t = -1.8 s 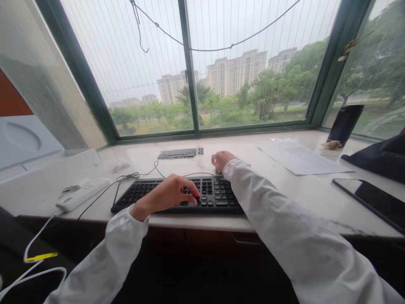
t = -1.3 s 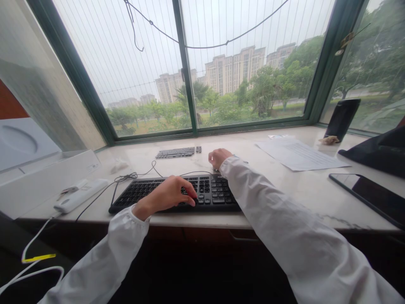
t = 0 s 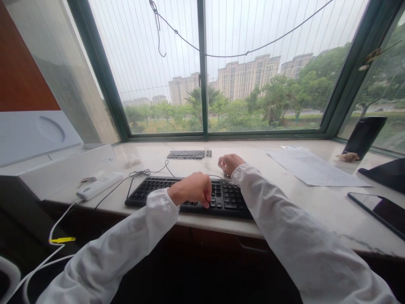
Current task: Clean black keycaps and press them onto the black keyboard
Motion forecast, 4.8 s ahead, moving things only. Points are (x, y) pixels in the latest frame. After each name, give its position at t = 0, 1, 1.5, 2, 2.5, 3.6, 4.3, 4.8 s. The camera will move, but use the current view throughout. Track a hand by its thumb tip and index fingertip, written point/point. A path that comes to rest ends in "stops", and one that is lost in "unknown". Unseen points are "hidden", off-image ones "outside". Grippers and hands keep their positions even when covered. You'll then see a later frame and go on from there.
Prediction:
white cleaning wipe: hidden hidden hidden (226, 167) (226, 167) (226, 167) (222, 167) (210, 157)
left hand: (207, 208)/(210, 203) (206, 200)/(207, 200) (207, 192)/(211, 195) (188, 154)/(188, 154) (191, 159)/(191, 158) (207, 153)/(208, 148) (206, 155)/(208, 152) (209, 157)/(209, 153)
right hand: (220, 164)/(219, 166) (223, 163)/(222, 165) (226, 162)/(224, 164) (227, 160)/(231, 157) (217, 155)/(219, 156) (203, 152)/(206, 153) (224, 166)/(223, 165) (211, 153)/(213, 155)

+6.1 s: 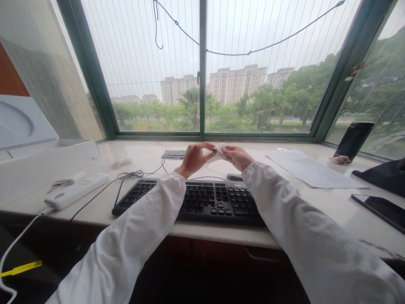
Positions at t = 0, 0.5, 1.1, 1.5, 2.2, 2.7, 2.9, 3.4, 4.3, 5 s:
black keycap: (215, 150) (215, 151) (216, 157) (217, 170) (228, 190) (227, 194) (227, 194) (226, 194) (226, 196) (226, 199)
white cleaning wipe: (218, 155) (217, 156) (223, 167) (223, 174) stops
left hand: (217, 153)/(216, 148) (216, 155)/(216, 150) (220, 163)/(217, 158) (220, 175)/(215, 171) (230, 191)/(226, 194) (228, 195)/(223, 196) (228, 195)/(223, 196) (227, 196)/(221, 194) (224, 198)/(220, 197) (191, 162)/(193, 161)
right hand: (217, 149)/(218, 149) (216, 151)/(218, 150) (222, 158)/(223, 153) (233, 160)/(227, 158) (232, 192)/(234, 191) (231, 202)/(232, 196) (230, 201)/(231, 196) (229, 201)/(230, 196) (230, 206)/(234, 197) (224, 165)/(227, 166)

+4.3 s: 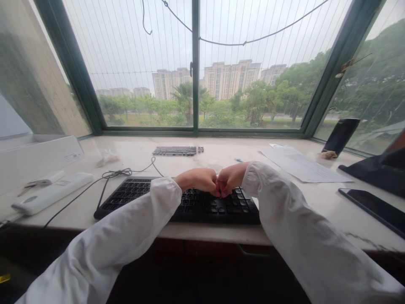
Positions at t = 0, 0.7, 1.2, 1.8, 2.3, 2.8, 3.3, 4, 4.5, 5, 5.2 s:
black keycap: hidden (201, 151) (201, 151) (202, 151) (202, 146) (203, 148) (208, 151) (209, 149) (209, 146) (208, 150) (207, 149)
white cleaning wipe: (216, 170) (216, 170) (216, 170) (216, 170) (216, 170) (216, 170) (211, 156) (213, 153) (212, 148) (210, 157) (215, 153)
left hand: (217, 196)/(212, 195) (183, 159)/(185, 158) unknown
right hand: (222, 204)/(227, 195) (217, 162)/(220, 163) (208, 152)/(208, 152) (203, 153)/(203, 151) (201, 147)/(204, 149) (209, 164)/(209, 160) (208, 149)/(210, 152) (210, 148)/(209, 151) (210, 147)/(206, 152) (211, 151)/(213, 155) (216, 147)/(219, 152)

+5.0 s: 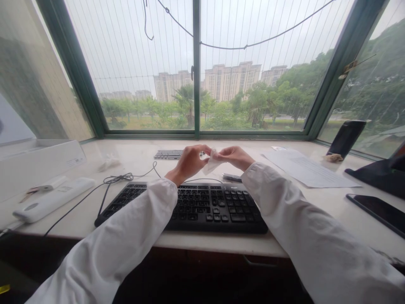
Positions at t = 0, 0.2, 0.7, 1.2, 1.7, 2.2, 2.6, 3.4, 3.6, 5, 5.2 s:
black keycap: (211, 155) (210, 154) (219, 181) (213, 175) (210, 173) (215, 179) (221, 192) (221, 194) stops
white cleaning wipe: (213, 162) (217, 157) (222, 168) stops
left hand: (212, 159)/(214, 154) (211, 158)/(211, 152) (220, 184)/(217, 180) (216, 178)/(212, 177) (213, 174)/(210, 173) (218, 179)/(216, 179) (224, 194)/(221, 196) (225, 197)/(219, 194) (224, 197)/(218, 193) (222, 196)/(216, 186) (221, 197)/(215, 186)
right hand: (214, 156)/(215, 160) (219, 151)/(221, 156) (226, 167)/(229, 166) (218, 194)/(218, 192) (225, 162)/(227, 164) (220, 162)/(229, 164) (223, 172)/(227, 172) (223, 173)/(228, 172) (224, 172)/(229, 171) (223, 174)/(227, 172) (223, 174)/(227, 173)

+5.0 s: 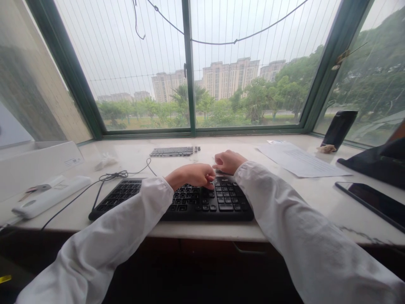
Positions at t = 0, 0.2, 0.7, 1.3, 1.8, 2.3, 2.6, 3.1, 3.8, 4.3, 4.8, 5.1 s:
black keycap: hidden hidden (198, 149) (198, 149) (198, 149) (198, 149) (198, 149) (191, 143) (195, 151) (195, 151) (197, 150) (199, 151)
white cleaning wipe: (214, 162) (214, 162) (214, 162) (214, 162) (214, 162) (214, 162) (214, 162) (214, 162) (215, 159) (198, 153) (195, 158) (198, 157)
left hand: (212, 188)/(205, 179) (211, 189)/(205, 179) (194, 162)/(187, 160) (180, 160)/(182, 160) (177, 158)/(180, 158) (173, 155)/(179, 157) (174, 154)/(179, 157) (194, 152)/(193, 141) (198, 154)/(201, 147) (198, 154)/(197, 149) (203, 154)/(200, 146) (205, 156)/(201, 145)
right hand: (215, 168)/(219, 166) (215, 168)/(219, 167) (213, 165)/(221, 164) (209, 189)/(219, 176) (203, 159)/(213, 159) (201, 149)/(200, 147) (200, 150)/(201, 149) (192, 142)/(198, 146) (216, 160)/(216, 158) (200, 147)/(203, 150) (196, 153)/(206, 149) (197, 152)/(210, 147)

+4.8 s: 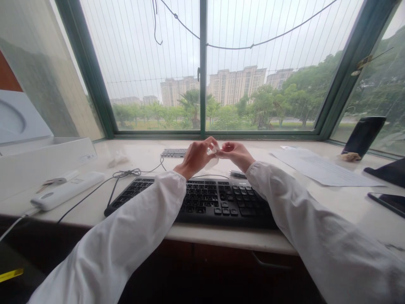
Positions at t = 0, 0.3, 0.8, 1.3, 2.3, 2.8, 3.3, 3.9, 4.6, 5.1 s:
black keycap: (215, 150) (218, 152) (219, 145) (219, 145) (223, 161) (232, 180) (230, 182) (231, 181) (230, 180) (228, 175)
white cleaning wipe: (213, 158) (217, 157) (216, 159) (217, 155) (234, 166) (234, 166) hidden hidden hidden hidden
left hand: (220, 155)/(217, 146) (223, 157)/(219, 145) (221, 148)/(222, 144) (221, 151)/(220, 146) (227, 165)/(222, 164) (230, 181)/(228, 181) (230, 185)/(227, 184) (231, 185)/(229, 185) (231, 185)/(224, 186) (231, 186)/(224, 187)
right hand: (213, 154)/(222, 150) (215, 153)/(227, 148) (221, 145)/(217, 145) (220, 148)/(218, 146) (228, 158)/(229, 160) (232, 182)/(232, 180) (232, 186)/(230, 184) (231, 186)/(229, 184) (231, 186)/(230, 184) (230, 187)/(232, 187)

